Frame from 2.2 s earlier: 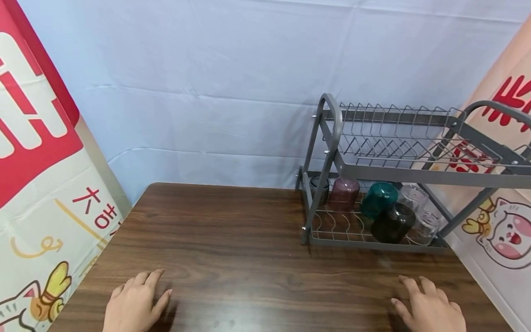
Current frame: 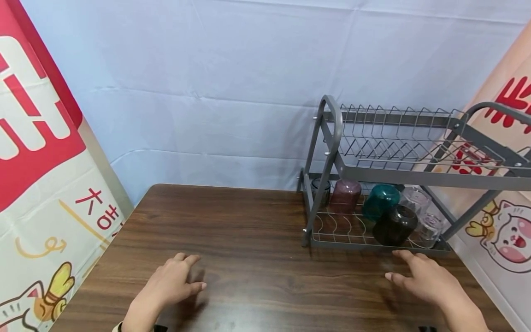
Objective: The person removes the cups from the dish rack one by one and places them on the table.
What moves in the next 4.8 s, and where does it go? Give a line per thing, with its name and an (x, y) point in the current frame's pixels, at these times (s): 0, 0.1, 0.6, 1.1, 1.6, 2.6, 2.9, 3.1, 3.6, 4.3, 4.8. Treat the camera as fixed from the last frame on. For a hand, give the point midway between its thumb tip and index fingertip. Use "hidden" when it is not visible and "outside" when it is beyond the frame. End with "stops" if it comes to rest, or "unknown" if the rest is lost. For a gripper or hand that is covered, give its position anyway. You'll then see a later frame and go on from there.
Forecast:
left hand: (210, 271) (213, 268) (226, 259) (236, 254) (243, 251) (263, 249) (269, 251) (274, 252) (279, 249) (284, 253) (283, 254)
right hand: (394, 263) (393, 261) (393, 253) (395, 245) (397, 236) (396, 223) (394, 220) (393, 217) (391, 213) stops

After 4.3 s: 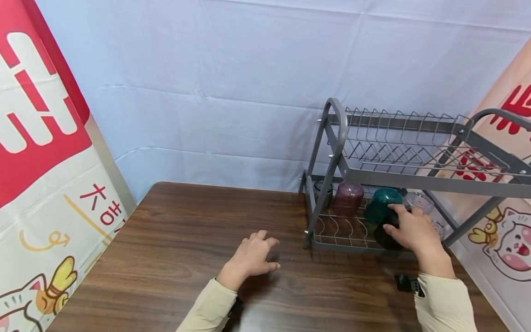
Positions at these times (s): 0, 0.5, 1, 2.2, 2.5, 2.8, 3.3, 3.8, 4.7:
dark smoky glass cup: (392, 231) (392, 230) (397, 225) (380, 235) (373, 236) (369, 233) (354, 232) (340, 233) (322, 240)
left hand: (285, 253) (284, 254) (286, 245) (303, 246) (306, 245) (307, 245) (309, 240) (312, 239) (312, 235)
right hand: (393, 216) (394, 214) (400, 208) (387, 220) (381, 221) (377, 219) (370, 222) (361, 223) (343, 230)

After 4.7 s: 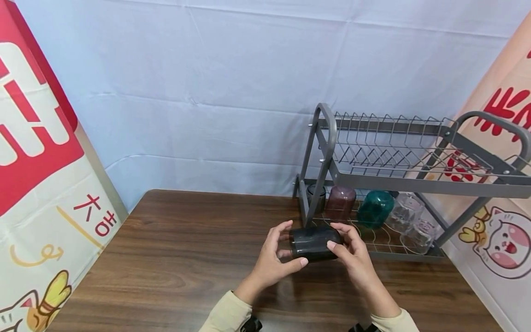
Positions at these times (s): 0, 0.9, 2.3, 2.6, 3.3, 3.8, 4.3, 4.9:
dark smoky glass cup: (315, 243) (308, 245) (262, 243) (253, 241) (235, 235) (227, 229) (220, 224) (211, 221)
left hand: (306, 239) (303, 243) (270, 237) (262, 236) (243, 229) (238, 222) (231, 216) (221, 212)
right hand: (336, 234) (334, 235) (354, 249) (363, 247) (382, 239) (392, 235) (397, 236) (407, 231)

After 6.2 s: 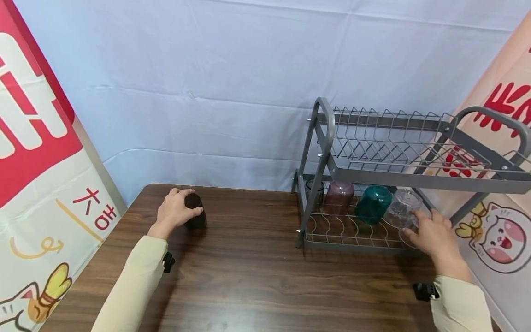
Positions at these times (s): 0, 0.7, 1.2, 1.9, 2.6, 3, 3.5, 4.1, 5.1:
small clear glass cup: (413, 228) (413, 228) (412, 227) (410, 225) (406, 222) (397, 225) (387, 228) (371, 235) (344, 237)
left hand: (204, 200) (201, 197) (200, 195) (202, 194) (206, 199) (211, 205) (219, 213) (231, 224) (246, 231)
right hand: (414, 221) (415, 223) (418, 221) (418, 215) (417, 216) (406, 220) (394, 225) (380, 232) (356, 236)

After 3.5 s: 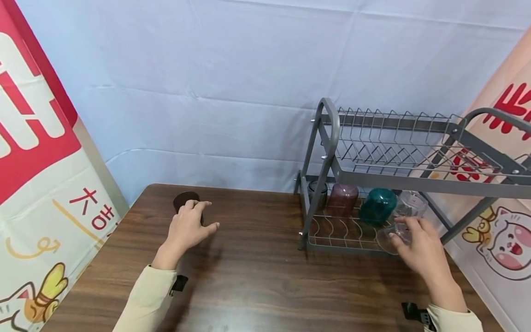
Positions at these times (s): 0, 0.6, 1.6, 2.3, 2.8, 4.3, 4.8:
small clear glass cup: (395, 236) (378, 243) (350, 245) (333, 242) (325, 241) (302, 246) (296, 247)
left hand: (220, 214) (232, 226) (247, 233) (262, 240) (270, 241) (291, 243) (294, 244)
right hand: (400, 229) (385, 236) (360, 240) (346, 238) (339, 237) (319, 240) (314, 242)

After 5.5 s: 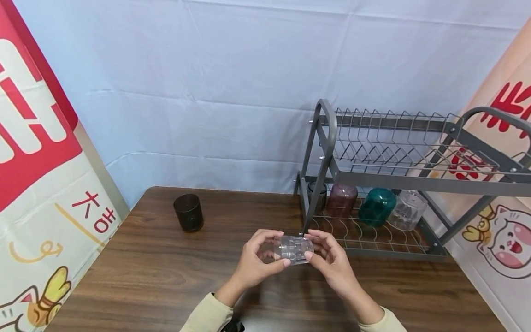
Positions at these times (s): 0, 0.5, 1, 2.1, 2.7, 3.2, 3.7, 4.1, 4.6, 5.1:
small clear glass cup: (292, 250) (282, 247) (270, 245) (247, 239) (236, 234) (228, 228) (224, 222) (221, 218) stops
left hand: (292, 248) (284, 244) (275, 241) (260, 235) (248, 229) (241, 224) (236, 216) (234, 214) stops
right hand: (313, 242) (310, 250) (313, 253) (319, 251) (330, 240) (336, 230) (341, 219) (346, 211) (350, 199) (348, 188)

